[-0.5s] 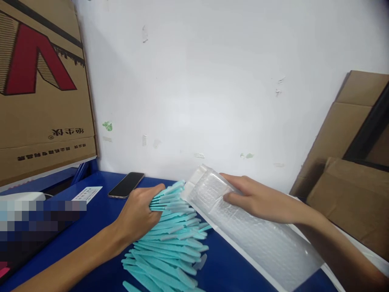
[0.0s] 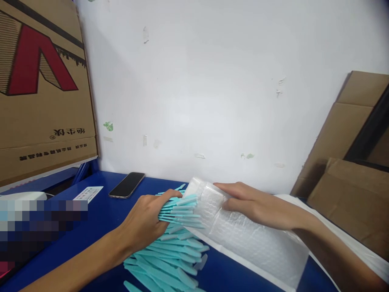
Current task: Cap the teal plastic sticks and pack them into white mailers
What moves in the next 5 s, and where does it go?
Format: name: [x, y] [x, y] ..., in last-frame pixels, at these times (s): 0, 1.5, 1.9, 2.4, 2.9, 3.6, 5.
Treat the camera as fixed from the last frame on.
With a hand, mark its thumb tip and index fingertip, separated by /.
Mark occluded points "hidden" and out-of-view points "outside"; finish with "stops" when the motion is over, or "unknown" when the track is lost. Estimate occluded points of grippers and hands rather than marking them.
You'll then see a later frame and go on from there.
white bubble mailer: [246, 234] [255, 242] [254, 247] [239, 255] [236, 265] [226, 202] [253, 195]
bunch of teal plastic sticks: [177, 209] [180, 209] [181, 214] [179, 223] [180, 232] [221, 139] hidden
left hand: [163, 213]/[181, 200] [150, 208]/[170, 197] [154, 209]/[174, 198] [165, 205]/[186, 191] [173, 213]/[199, 206] [167, 194]/[173, 174] [174, 208]/[187, 195]
right hand: [224, 205]/[206, 202] [228, 210]/[211, 209] [223, 211]/[207, 215] [208, 234]/[202, 233] [194, 259]/[199, 241] [223, 162]/[217, 158] [267, 179]/[263, 170]

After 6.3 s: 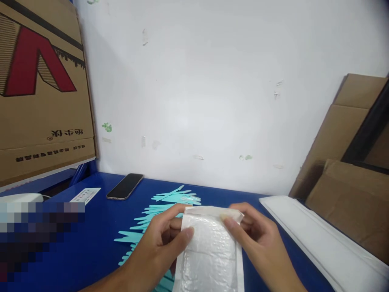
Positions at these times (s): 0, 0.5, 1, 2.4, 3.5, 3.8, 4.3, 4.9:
single teal plastic stick: [209, 229] [209, 229] [209, 229] [209, 229] [215, 227] [213, 214] [214, 211] [210, 229]
left hand: [194, 229]/[199, 212] [192, 214]/[194, 203] [183, 217]/[189, 223] [183, 211]/[186, 228] outside/[218, 265] outside/[214, 246] [207, 290]/[208, 217] [185, 236]/[192, 225]
right hand: [226, 217]/[225, 217] [234, 216]/[220, 210] [231, 223]/[224, 233] [228, 197]/[230, 191] [225, 225]/[221, 227] [227, 216]/[226, 223] [227, 215]/[224, 219] [217, 234]/[212, 231]

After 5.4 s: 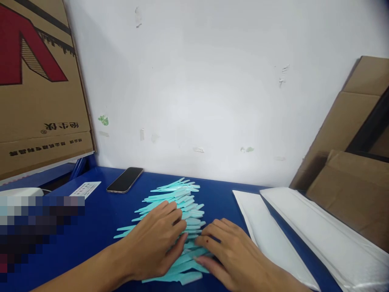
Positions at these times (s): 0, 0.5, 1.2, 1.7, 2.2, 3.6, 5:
bunch of teal plastic sticks: [185, 264] [184, 270] [192, 273] [200, 262] [202, 250] [122, 252] [187, 239]
left hand: [183, 232]/[182, 239] [184, 230]/[182, 240] [187, 287]/[195, 262] [189, 267]/[190, 260] [178, 256]/[191, 248] [165, 221]/[155, 251] [201, 245]/[196, 254]
right hand: [198, 263]/[194, 246] outside/[192, 251] [193, 279]/[202, 266] [200, 281]/[206, 255] [214, 253]/[215, 241] [226, 247]/[212, 234] [228, 258]/[225, 213]

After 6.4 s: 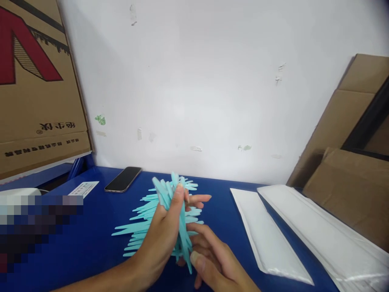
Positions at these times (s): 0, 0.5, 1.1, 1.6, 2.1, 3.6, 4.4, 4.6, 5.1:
bunch of teal plastic sticks: [176, 215] [195, 208] [194, 208] [195, 208] [196, 208] [211, 195] [217, 192] stops
pair of teal plastic sticks: hidden hidden hidden hidden hidden [182, 249] [183, 204] [178, 201] [174, 194]
left hand: [186, 186]/[198, 201] [204, 196]/[202, 202] [200, 205]/[196, 217] [199, 206]/[190, 223] [197, 207]/[194, 218] [167, 258]/[170, 263] [187, 205]/[169, 215] [187, 198]/[174, 212] [182, 183]/[179, 192]
right hand: [192, 256]/[180, 228] [206, 221]/[204, 247] [207, 221]/[197, 234] [210, 221]/[198, 224] [212, 223]/[199, 223] [222, 206]/[216, 203] [227, 201]/[217, 205] [227, 201]/[217, 205] [228, 201]/[217, 201]

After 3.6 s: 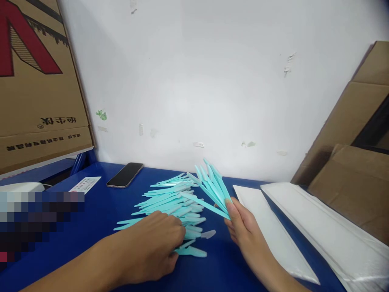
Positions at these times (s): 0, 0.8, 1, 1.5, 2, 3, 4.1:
bunch of teal plastic sticks: [215, 191] [221, 189] [221, 188] [222, 188] [222, 187] [200, 207] [197, 208]
pair of teal plastic sticks: [185, 245] [186, 200] [181, 197] [177, 190] [193, 205] hidden hidden
left hand: [170, 253]/[173, 258] [190, 201]/[171, 211] [191, 194]/[177, 207] [185, 179]/[182, 188] [196, 197]/[191, 206] [203, 197]/[203, 203] [207, 206]/[207, 210]
right hand: [227, 203]/[220, 200] [232, 198]/[221, 202] [232, 198]/[220, 201] [233, 198]/[221, 198] [231, 199]/[220, 199] [211, 218]/[212, 237] [214, 220]/[203, 218]

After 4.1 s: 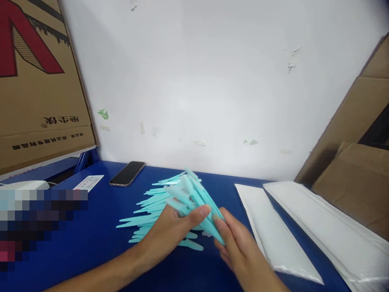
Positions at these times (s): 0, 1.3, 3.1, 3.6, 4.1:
white bubble mailer: [274, 234] [248, 207] [268, 265] [259, 269] [256, 229]
bunch of teal plastic sticks: [198, 206] [193, 225] hidden hidden hidden
left hand: [208, 204]/[208, 209] [208, 222]/[191, 245] unknown
right hand: [215, 219]/[205, 216] [237, 192]/[233, 177] [324, 262]/[246, 224] [312, 268]/[242, 230] [252, 205]/[237, 194]

